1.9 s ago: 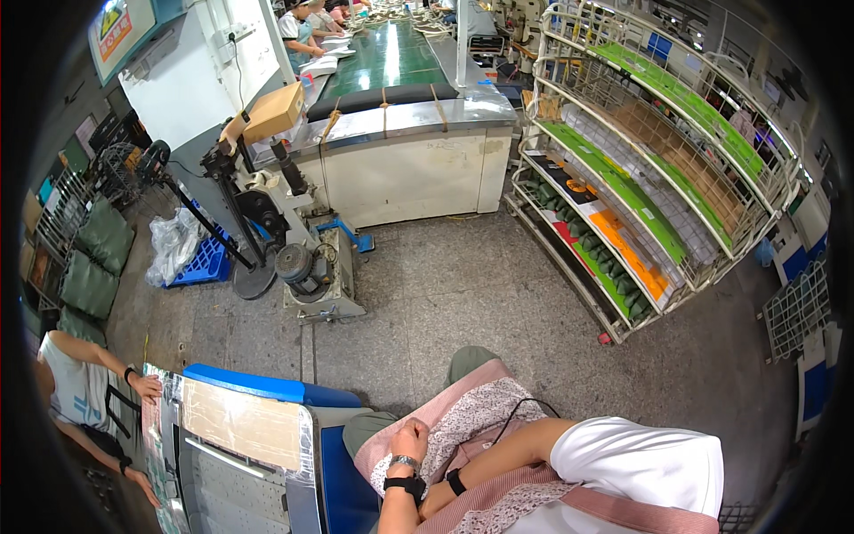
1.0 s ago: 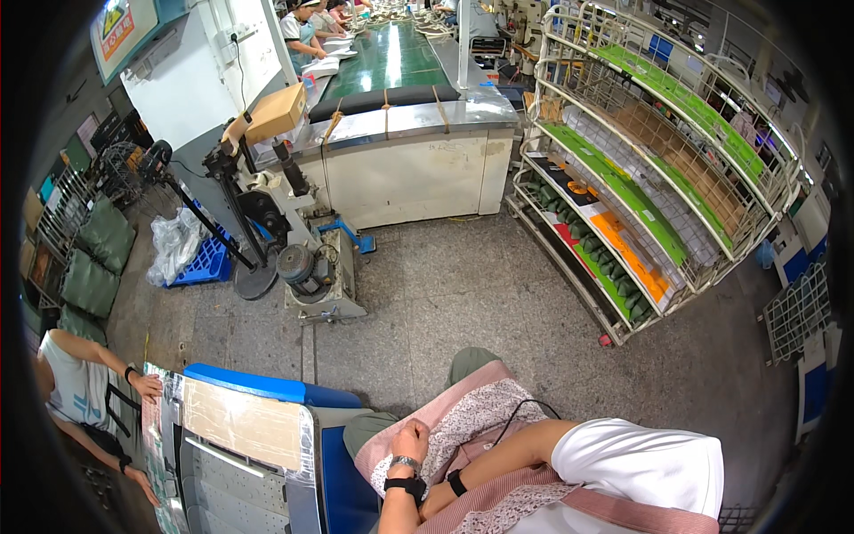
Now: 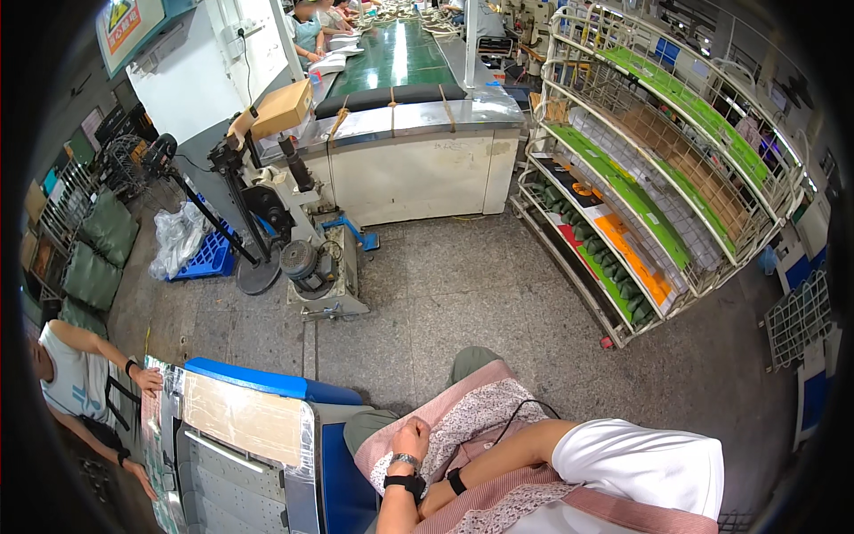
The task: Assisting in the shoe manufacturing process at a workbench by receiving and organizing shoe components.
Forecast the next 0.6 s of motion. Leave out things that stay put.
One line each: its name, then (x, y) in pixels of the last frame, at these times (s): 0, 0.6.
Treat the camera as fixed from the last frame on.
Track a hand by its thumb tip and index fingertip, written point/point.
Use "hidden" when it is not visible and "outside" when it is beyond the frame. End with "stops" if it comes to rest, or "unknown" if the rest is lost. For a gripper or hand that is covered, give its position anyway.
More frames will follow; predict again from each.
right hand: (432, 507)/(423, 504) (459, 515)/(451, 517)

